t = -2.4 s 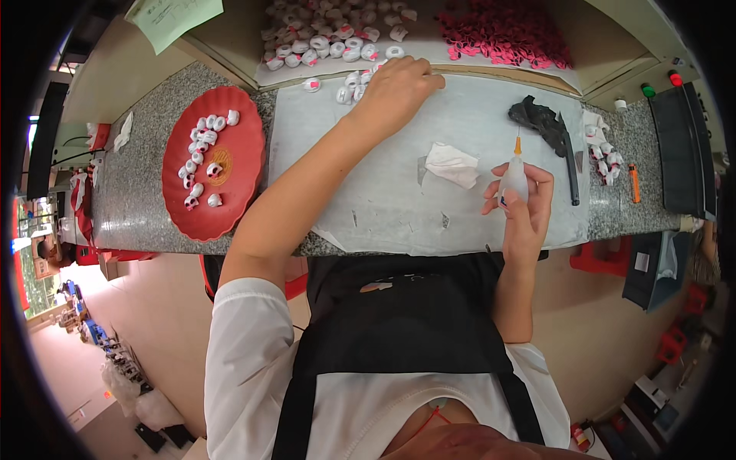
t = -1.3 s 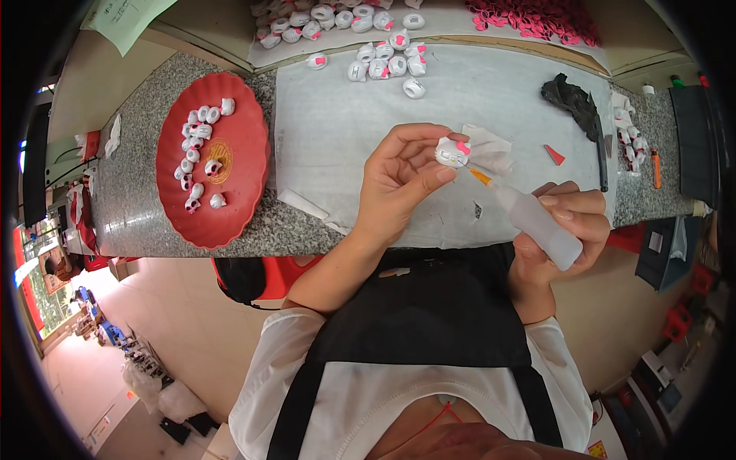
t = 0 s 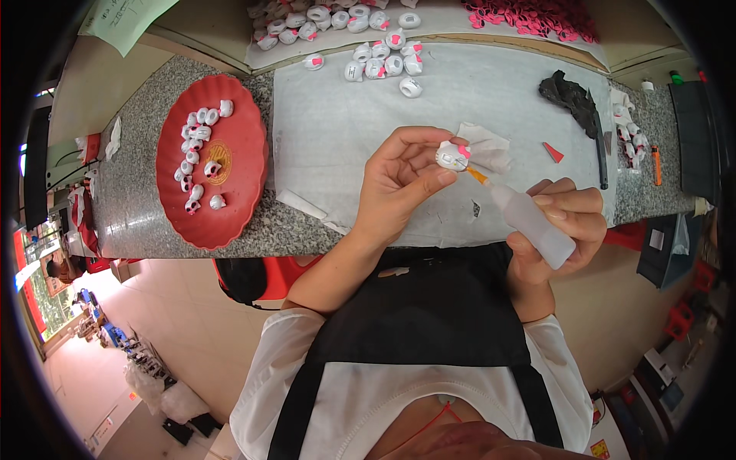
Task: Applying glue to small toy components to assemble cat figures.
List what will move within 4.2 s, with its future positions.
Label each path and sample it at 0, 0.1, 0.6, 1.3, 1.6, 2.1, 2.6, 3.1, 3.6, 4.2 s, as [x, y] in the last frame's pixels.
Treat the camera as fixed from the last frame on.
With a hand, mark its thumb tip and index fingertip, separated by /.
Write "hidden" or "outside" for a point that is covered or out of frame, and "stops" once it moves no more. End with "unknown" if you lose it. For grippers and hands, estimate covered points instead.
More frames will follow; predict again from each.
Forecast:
translucent glue bottle with orange nozzle: [530, 221] [528, 219] [531, 219] [529, 47] [489, 23] [482, 24] [531, 115] [523, 177] [516, 172] [511, 182]
white cat head with pink bow: [453, 156] [452, 158] [451, 157] [430, 143] [433, 140] [433, 139] [434, 142] [451, 153] [456, 161] [464, 171]
tiny pink sunglasses: hidden hidden hidden hidden hidden hidden [490, 104] [466, 172] [460, 170] [467, 182]
left hand: [451, 176]/[446, 136] [452, 179]/[445, 139] [453, 179]/[447, 139] [434, 160]/[421, 122] [435, 159]/[424, 120] [437, 158]/[426, 120] [435, 159]/[422, 123] [452, 169]/[448, 134] [454, 178]/[454, 148] [457, 187]/[459, 157]
right hand: [502, 242]/[553, 212] [494, 238]/[551, 210] [496, 235]/[551, 209] [515, 54]/[522, 37] [482, 26]/[490, 16] [469, 26]/[484, 17] [493, 105]/[493, 95] [483, 176]/[488, 170] [475, 173]/[482, 162] [470, 185]/[471, 155]

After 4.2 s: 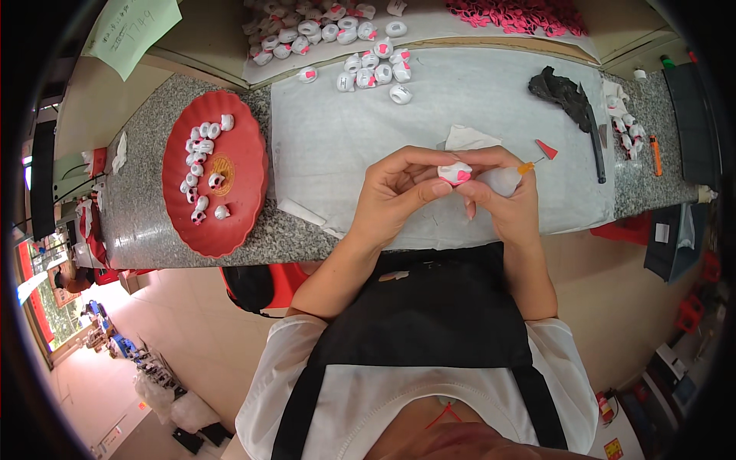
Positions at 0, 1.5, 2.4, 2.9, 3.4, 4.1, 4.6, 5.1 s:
translucent glue bottle with orange nozzle: [501, 181] [506, 176] [529, 165] [510, 168] [503, 160] [568, 163] [520, 217] [518, 219]
white cat head with pink bow: [454, 172] [459, 172] [439, 146] [467, 163] hidden hidden hidden hidden
white cat head with pink bow: [400, 94] [400, 94] [400, 94] [400, 94] [397, 91] [435, 137] [436, 154] [439, 156]
tiny pink sunglasses: [458, 183] hidden [447, 153] hidden hidden hidden hidden hidden
crumpled white tissue: [470, 138] [470, 138] [483, 151] [485, 138] stops
left hand: [448, 188]/[448, 159] [455, 184]/[455, 160] [435, 156]/[436, 134] [461, 180]/[467, 155] [369, 115]/[384, 93] [435, 153]/[426, 120] [437, 173]/[427, 132] [439, 175]/[431, 136]
right hand: [461, 186]/[461, 156] [467, 185]/[465, 160] [485, 159]/[488, 143] [475, 173]/[473, 150] [505, 164]/[498, 132] [561, 170]/[578, 152] [493, 246]/[545, 205] [493, 245]/[543, 209]

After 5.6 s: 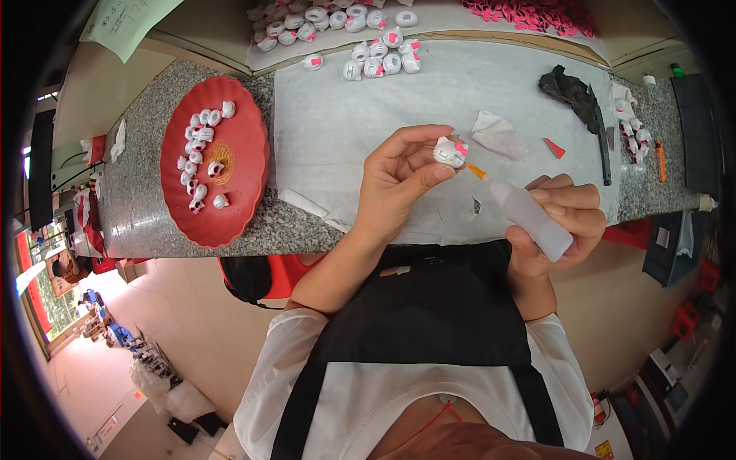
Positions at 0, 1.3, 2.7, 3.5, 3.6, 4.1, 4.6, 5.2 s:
translucent glue bottle with orange nozzle: [529, 216] [539, 56] [528, 173] [503, 179] [503, 176] stops
white cat head with pink bow: [451, 152] [428, 142] [449, 152] [454, 160] [456, 165] [462, 159] [462, 159] [462, 166]
left hand: [451, 170]/[445, 128] [435, 161]/[422, 121] [451, 169]/[450, 135] [453, 177]/[454, 147] [453, 180]/[456, 151] [458, 179]/[465, 149] stops
right hand: [493, 234]/[557, 210] [529, 64]/[535, 47] [485, 175]/[492, 165] [467, 186]/[477, 145] [461, 188]/[465, 148] [472, 180]/[472, 151] [472, 176]/[470, 152] [472, 183]/[471, 157]

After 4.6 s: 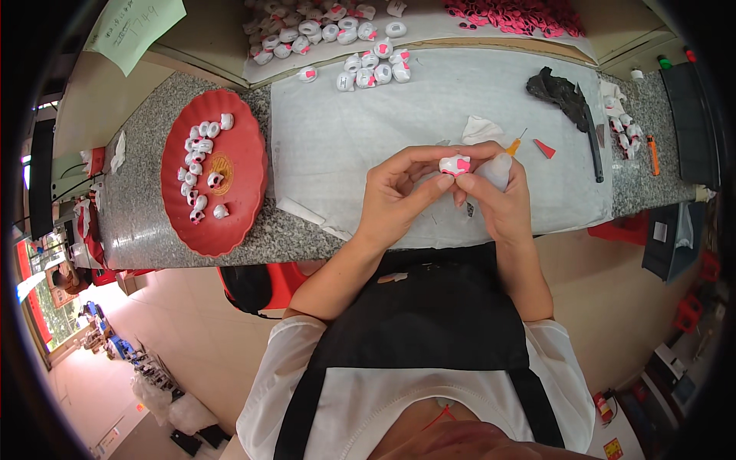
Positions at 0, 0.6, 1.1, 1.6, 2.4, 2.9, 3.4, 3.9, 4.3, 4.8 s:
translucent glue bottle with orange nozzle: [496, 171] [497, 176] [509, 175] [533, 183] [575, 176] [531, 217] [524, 217] stops
white cat head with pink bow: [454, 164] [455, 171] [262, 143] [211, 118] stops
white cat head with pink bow: [307, 75] [307, 75] [307, 75] [302, 67] [440, 149] [441, 153] stops
left hand: [448, 185]/[453, 154] [446, 179]/[451, 158] [258, 155]/[252, 134] [313, 81]/[311, 63] [442, 161]/[444, 136] [444, 174]/[444, 139] [448, 177]/[443, 132] [449, 176]/[443, 132] [451, 179]/[448, 136] [451, 175]/[453, 136]
right hand: [463, 179]/[460, 156] [462, 186]/[461, 161] [478, 182]/[471, 143] [506, 182]/[505, 151] [581, 189]/[586, 159] [500, 232]/[548, 206] [492, 232]/[542, 206] [492, 228]/[543, 207] [489, 229]/[539, 206] [491, 226]/[535, 204]

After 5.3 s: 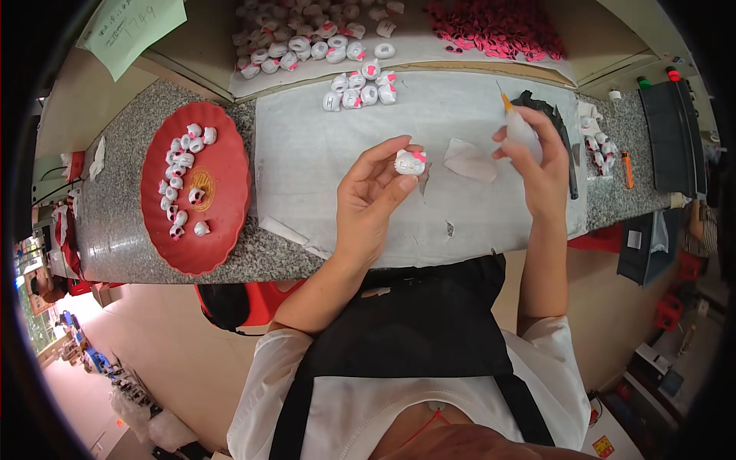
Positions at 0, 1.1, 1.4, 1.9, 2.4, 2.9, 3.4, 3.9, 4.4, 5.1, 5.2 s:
translucent glue bottle with orange nozzle: [522, 136] [511, 198] [496, 194] [493, 202] [489, 203] [492, 198] [490, 196] [491, 200] [496, 205] [514, 200] [514, 196]
white cat head with pink bow: [411, 162] [429, 177] [434, 181] [435, 185] [443, 198] [450, 191] [451, 187] [448, 193] [457, 196] [168, 161] [168, 161]
tiny pink sunglasses: hidden [461, 202] [444, 196] [443, 197] [451, 210] [454, 202] [454, 198] hidden hidden hidden hidden
left hand: [415, 182]/[406, 139] [437, 195]/[436, 163] [435, 197]/[440, 168] [440, 206]/[438, 175] [439, 212]/[443, 185] [443, 207]/[449, 180] [446, 204]/[452, 178] [445, 209]/[448, 188] [431, 212]/[431, 189] [334, 110]/[332, 90] [339, 114]/[337, 96]
right hand: [508, 139]/[518, 127] [474, 201]/[481, 191] [461, 199]/[467, 193] [458, 202]/[470, 180] [452, 211]/[456, 186] [459, 205]/[457, 180] [461, 202]/[457, 178] [460, 210]/[457, 184] [467, 212]/[463, 174] [517, 209]/[515, 173] [518, 204]/[514, 171]

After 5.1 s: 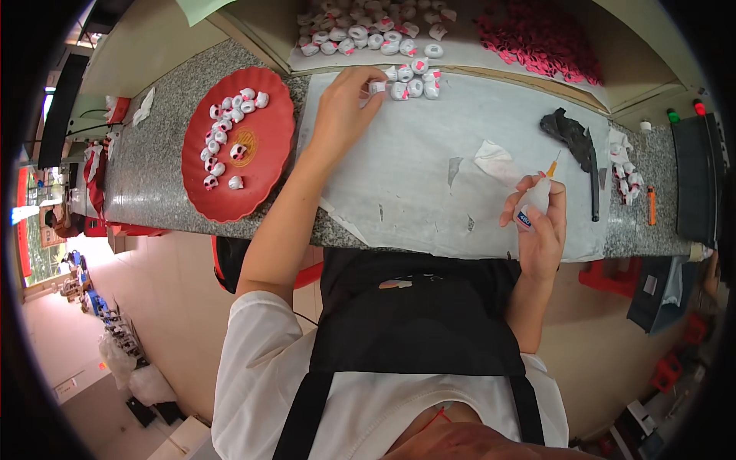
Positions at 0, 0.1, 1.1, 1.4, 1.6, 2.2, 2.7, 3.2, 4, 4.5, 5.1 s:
translucent glue bottle with orange nozzle: [534, 201] [535, 198] [529, 228] [524, 230] [521, 232] [520, 233] [516, 231] [551, 144] [546, 64] [530, 192] [519, 196]
white cat head with pink bow: [376, 87] [387, 92] [458, 167] [462, 169] [461, 169] [462, 171] [464, 175] [443, 155] [450, 153] [455, 161] [464, 176]
tiny pink sunglasses: hidden hidden hidden hidden hidden hidden hidden hidden [513, 56] [490, 184] [468, 190]
left hand: [382, 95]/[382, 78] [386, 97]/[386, 82] [455, 179]/[456, 145] [458, 183]/[459, 148] [457, 182]/[458, 148] [459, 186]/[461, 151] [461, 190]/[467, 159] [444, 173]/[442, 137] [453, 171]/[452, 135] [456, 177]/[456, 143] [459, 189]/[467, 160]
right hand: [536, 209]/[538, 177] [537, 206]/[537, 176] [500, 242]/[554, 221] unknown

